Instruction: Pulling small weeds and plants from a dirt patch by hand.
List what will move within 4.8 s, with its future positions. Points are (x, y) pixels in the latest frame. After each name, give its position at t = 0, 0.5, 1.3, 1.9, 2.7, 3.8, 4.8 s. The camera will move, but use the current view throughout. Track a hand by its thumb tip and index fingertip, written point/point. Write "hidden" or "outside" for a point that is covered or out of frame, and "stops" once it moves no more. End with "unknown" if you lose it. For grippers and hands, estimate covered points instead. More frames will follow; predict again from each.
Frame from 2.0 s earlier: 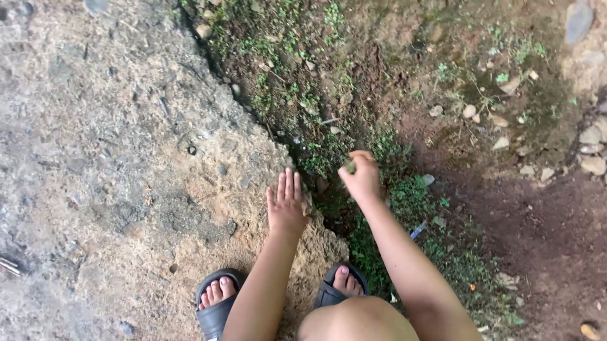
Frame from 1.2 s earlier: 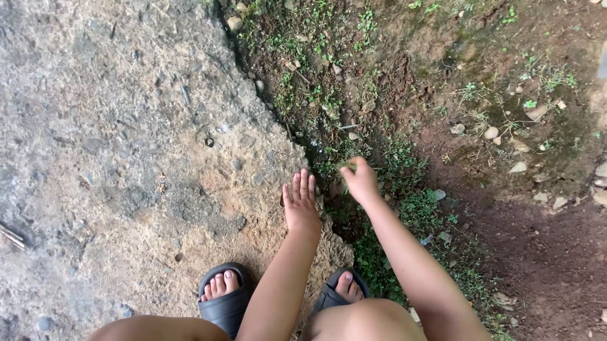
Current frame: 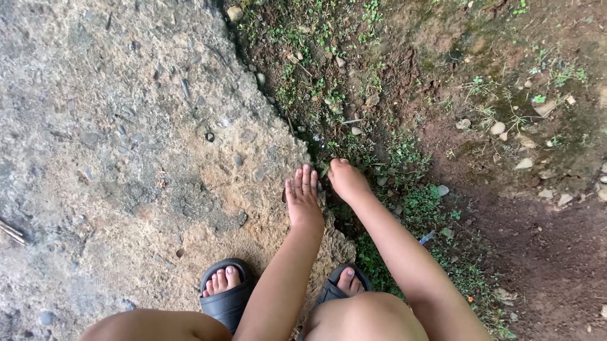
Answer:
bunch of small green weeds: (325, 170) (339, 156) (372, 144) (320, 171) (367, 174) (358, 157) (355, 146)
right hand: (330, 173)/(335, 171) (343, 159)/(346, 160) (365, 141)/(364, 143) (329, 166)/(327, 165) (371, 163)/(368, 166) (354, 157)/(365, 160) (358, 150)/(362, 151)

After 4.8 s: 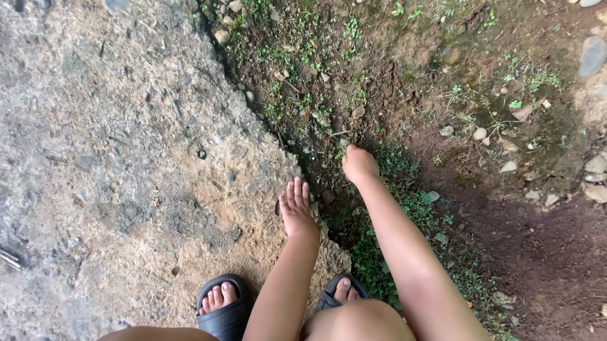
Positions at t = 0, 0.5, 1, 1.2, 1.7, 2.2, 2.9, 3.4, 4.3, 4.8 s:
bunch of small green weeds: (341, 153) (338, 139) (323, 122) (337, 133) (315, 105) (319, 121) (348, 112) (355, 93) (345, 119) (338, 101)
right hand: (345, 157)/(349, 158) (337, 141)/(341, 138) (327, 128)/(327, 128) (337, 130)/(333, 131) (321, 103)/(318, 98) (325, 120)/(318, 107) (353, 111)/(350, 106) (357, 96)/(354, 92) (340, 116)/(346, 123) (341, 103)/(341, 103)

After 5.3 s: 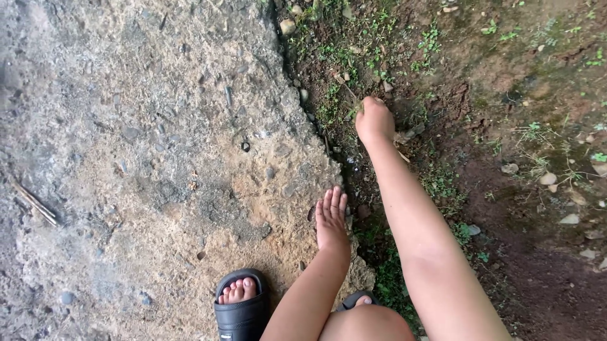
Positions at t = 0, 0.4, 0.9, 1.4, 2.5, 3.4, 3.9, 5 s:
bunch of small green weeds: (358, 109) (325, 128) (352, 178) (384, 186) (392, 217) (413, 206) (393, 197) (413, 223)
right hand: (362, 112)/(364, 110) (332, 130)/(338, 122) (356, 181)/(355, 167) (383, 183)/(392, 174) (394, 219)/(393, 215) (419, 203)/(419, 192) (393, 198)/(393, 198) (424, 219)/(415, 227)

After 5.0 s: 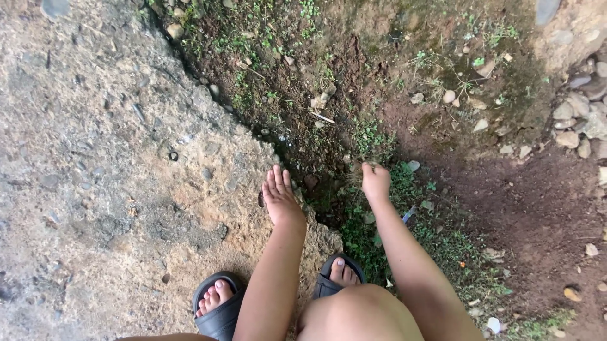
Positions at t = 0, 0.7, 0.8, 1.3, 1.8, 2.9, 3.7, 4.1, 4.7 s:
bunch of small green weeds: (358, 172) (346, 165) (359, 155) (361, 131) (352, 137) (375, 168) hidden hidden (359, 160)
right hand: (366, 165)/(362, 175) (349, 171)/(351, 166) (360, 162)/(364, 158) (369, 138)/(368, 135) (364, 131)/(362, 119) (370, 168)/(373, 169) (398, 149)/(399, 138) (398, 145)/(402, 147) (362, 160)/(363, 153)

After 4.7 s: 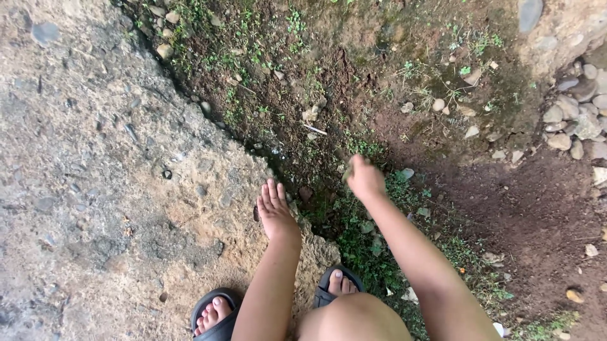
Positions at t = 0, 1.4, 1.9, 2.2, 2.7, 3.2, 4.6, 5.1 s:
bunch of small green weeds: (348, 172) hidden (355, 152) (353, 151) (346, 193) (404, 200) hidden hidden
left hand: (283, 219)/(277, 185) (285, 221)/(277, 186) (285, 222)/(277, 186) (284, 219)/(278, 184) (290, 211)/(278, 183) (281, 218)/(259, 208) (367, 229)/(362, 219) (390, 250)/(386, 240)
right hand: (352, 172)/(352, 165) (358, 153)/(363, 149) (363, 150)/(366, 146) (356, 151)/(359, 152) (338, 200)/(345, 194) (402, 182)/(399, 180) (605, 210)/outside (461, 287)/(460, 289)

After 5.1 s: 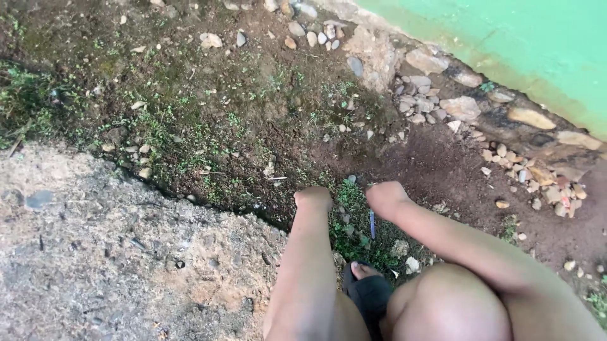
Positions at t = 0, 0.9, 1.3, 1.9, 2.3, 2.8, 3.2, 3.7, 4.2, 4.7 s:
left hand: (323, 203)/(320, 203) (180, 241)/(174, 235) (106, 318)/(104, 308) (111, 322)/(105, 312) (199, 247)/(200, 242) (215, 252)/(217, 249) unknown
right hand: (378, 199)/(380, 203) (371, 130)/(364, 142) (361, 121)/(359, 132) (375, 108)/(369, 122) (364, 113)/(359, 119) (352, 106)/(351, 110) (362, 88)/(366, 87) (328, 82)/(324, 78) (321, 85)/(319, 84) (321, 123)/(317, 132)

